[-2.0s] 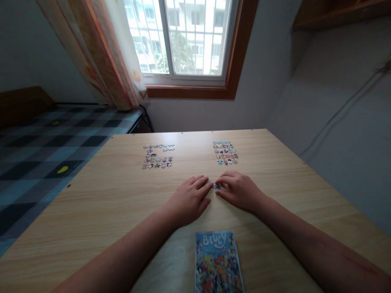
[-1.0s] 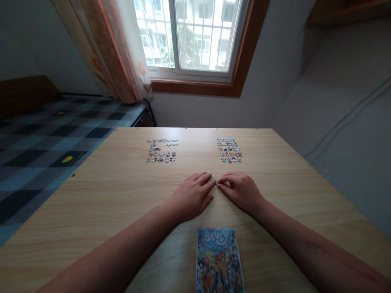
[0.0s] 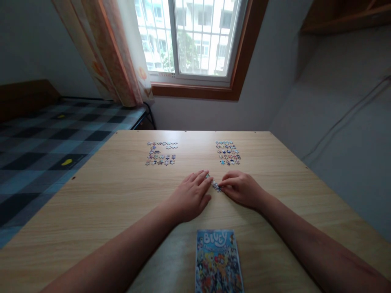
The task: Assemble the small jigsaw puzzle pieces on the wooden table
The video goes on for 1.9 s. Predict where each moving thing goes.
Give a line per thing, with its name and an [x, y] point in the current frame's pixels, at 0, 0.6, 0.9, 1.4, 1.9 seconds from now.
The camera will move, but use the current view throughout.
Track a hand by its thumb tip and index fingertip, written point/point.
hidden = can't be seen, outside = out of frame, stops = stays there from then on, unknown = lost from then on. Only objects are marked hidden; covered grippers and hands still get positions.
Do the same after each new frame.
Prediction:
left hand: [210, 196]/[213, 180] [207, 189]/[211, 178] [203, 192]/[214, 190] [205, 192]/[216, 186] [206, 190]/[214, 184]
right hand: [223, 188]/[218, 189] [219, 189]/[216, 190] [221, 185]/[218, 187] [220, 180]/[213, 175] [221, 178]/[214, 171]

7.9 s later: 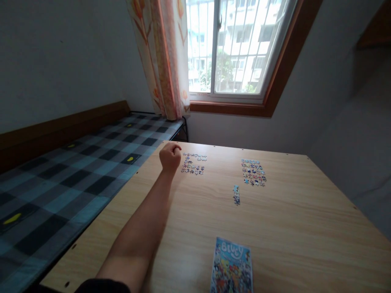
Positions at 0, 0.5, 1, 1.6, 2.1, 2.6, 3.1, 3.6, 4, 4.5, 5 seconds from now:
strip of joined puzzle pieces: [236, 195] [236, 195] [236, 195] [236, 195] [236, 195] [236, 195] [236, 195] [236, 193] [238, 189] stops
small jigsaw piece: [183, 171] [183, 171] [183, 171] [183, 170] [178, 178] [211, 194] [222, 196] [223, 196] [224, 196] [238, 202] [241, 197]
left hand: [174, 151]/[180, 152] [175, 161]/[178, 162] [183, 169]/[176, 169] [183, 171]/[173, 172] [179, 179]/[171, 177] [210, 197]/[206, 189] [218, 192]/[217, 192] [220, 197]/[221, 199] [223, 195]/[223, 199] [238, 200]/[236, 202] [241, 197]/[241, 197]

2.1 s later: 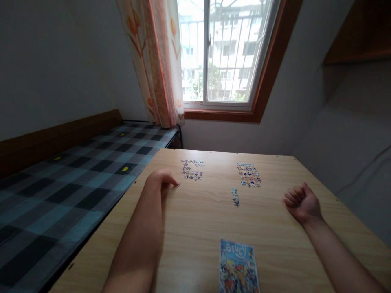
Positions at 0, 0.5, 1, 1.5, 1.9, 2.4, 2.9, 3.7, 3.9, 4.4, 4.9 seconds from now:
strip of joined puzzle pieces: [235, 197] [235, 197] [235, 197] [236, 195] [238, 192] [238, 190] [239, 190] [239, 190] [239, 190] [241, 190] [242, 192]
small jigsaw piece: [178, 185] [212, 199] [222, 199] [223, 199] [225, 199] [239, 203] [240, 198] [240, 199] [240, 199] [243, 199] [244, 200]
left hand: [179, 186]/[171, 184] [211, 201]/[207, 194] [219, 196]/[218, 196] [221, 200]/[222, 202] [224, 198]/[224, 202] [238, 202]/[236, 204] [240, 199]/[240, 199] [235, 196]/[237, 196] [235, 198]/[238, 198] [240, 200]/[242, 201] [239, 199]/[242, 199]
right hand: [300, 182]/[305, 198] [287, 182]/[294, 198] [258, 194]/[261, 204] [244, 208]/[235, 195] [244, 203]/[236, 193] [247, 197]/[240, 189] [248, 198]/[240, 195] [250, 196]/[243, 195] [251, 199]/[244, 198] [251, 201]/[245, 201] [253, 199]/[248, 199]

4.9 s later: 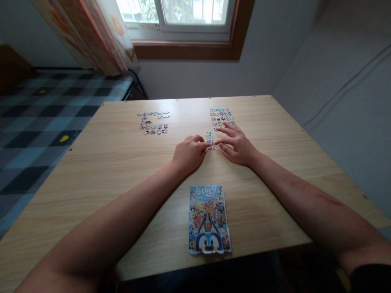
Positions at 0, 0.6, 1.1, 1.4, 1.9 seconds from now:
left hand: [207, 148]/[211, 148] [188, 143]/[192, 145] [192, 146]/[195, 149] [192, 146]/[195, 151] [192, 152]/[194, 157]
right hand: [221, 146]/[216, 147] [226, 137]/[238, 147] [224, 139]/[239, 150] [222, 142]/[238, 152] [222, 143]/[236, 153]

